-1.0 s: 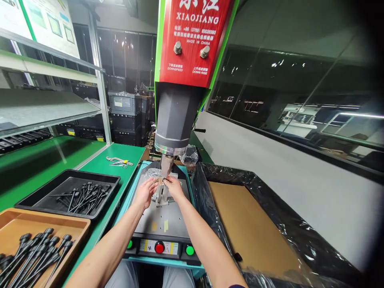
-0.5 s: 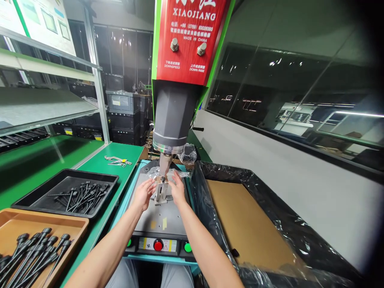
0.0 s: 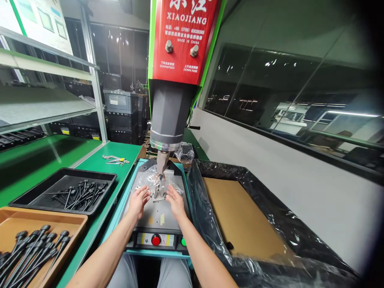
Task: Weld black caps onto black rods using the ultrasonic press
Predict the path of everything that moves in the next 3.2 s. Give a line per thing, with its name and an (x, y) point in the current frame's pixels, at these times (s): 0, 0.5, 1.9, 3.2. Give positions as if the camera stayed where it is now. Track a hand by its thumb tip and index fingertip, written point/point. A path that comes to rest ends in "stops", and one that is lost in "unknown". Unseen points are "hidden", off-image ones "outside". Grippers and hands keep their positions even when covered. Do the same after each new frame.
left hand: (147, 190)/(146, 187) (146, 207)/(143, 210) (140, 239)/(139, 249) (149, 180)/(151, 177)
right hand: (167, 195)/(170, 185) (178, 219)/(175, 220) (168, 242)/(167, 247) (160, 177)/(159, 174)

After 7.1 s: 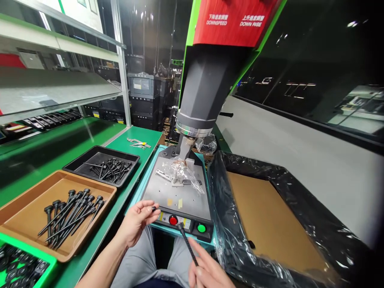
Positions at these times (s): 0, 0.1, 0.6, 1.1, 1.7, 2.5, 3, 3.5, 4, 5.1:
black rod: hidden (176, 236) (172, 226) (173, 225) (181, 239) (180, 184) (181, 173) hidden hidden hidden
small black cap: (154, 209) (156, 209) (165, 209) (167, 209) (179, 212) (184, 174) (183, 162) hidden hidden hidden
left hand: (154, 207)/(153, 204) (156, 209)/(155, 205) (163, 209)/(163, 206) (166, 212)/(167, 204) (179, 215)/(179, 212) (177, 170)/(175, 170) unknown

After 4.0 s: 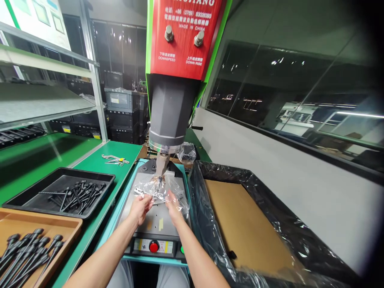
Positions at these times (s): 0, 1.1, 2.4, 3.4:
left hand: (152, 196)/(149, 196) (131, 244)/(128, 254) (151, 196)/(151, 198) (152, 189)/(149, 188)
right hand: (165, 197)/(167, 190) (183, 250)/(182, 259) unknown

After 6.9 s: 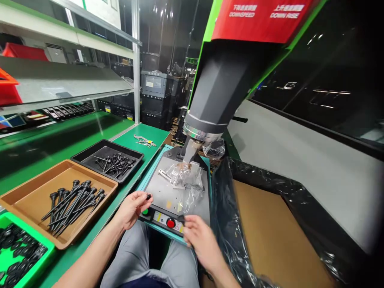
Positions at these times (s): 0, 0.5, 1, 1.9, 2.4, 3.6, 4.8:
clear plastic film: (185, 181) (185, 181) (185, 181) (188, 181) (193, 179) (192, 182) (188, 183)
black rod: (184, 227) (166, 220) (167, 219) (167, 223) (184, 190) hidden hidden
small black cap: (148, 197) (162, 206) (163, 207) (164, 204) (186, 181) hidden hidden
left hand: (148, 195)/(146, 197) (161, 205)/(160, 206) (162, 206)/(160, 209) (176, 171)/(175, 176) (178, 170)/(180, 171) (178, 171)/(178, 172) (152, 206)/(147, 212)
right hand: (182, 226)/(184, 220) (164, 217)/(163, 215) (167, 218)/(164, 217) (165, 199)/(166, 201) (183, 181)/(182, 177) unknown

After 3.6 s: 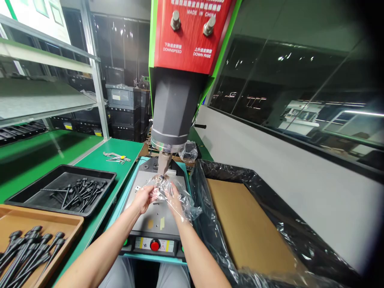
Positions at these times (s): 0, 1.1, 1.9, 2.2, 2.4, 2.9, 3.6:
clear plastic film: (169, 194) (166, 196) (166, 196) (166, 196) (166, 196) (164, 194) (169, 185)
left hand: (154, 185)/(154, 186) (129, 234)/(124, 244) (128, 240)/(121, 251) (132, 253)/(124, 262) (137, 247)/(131, 255) (152, 193)/(150, 192) (155, 181)/(153, 183)

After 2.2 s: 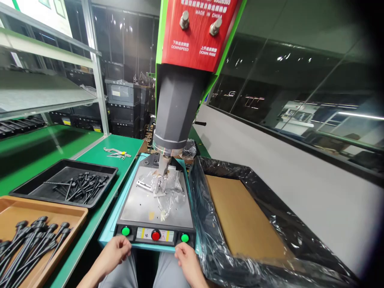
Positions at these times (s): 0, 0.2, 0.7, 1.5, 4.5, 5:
clear plastic film: (167, 190) (167, 190) (165, 188) (170, 179) (166, 186) (166, 186)
left hand: (135, 242)/(127, 249) (140, 235)/(134, 243) (155, 186)/(152, 186) (157, 175)/(155, 177) unknown
right hand: (176, 247)/(176, 254) (168, 248)/(168, 253) (146, 218)/(143, 210) (162, 175)/(162, 170) unknown

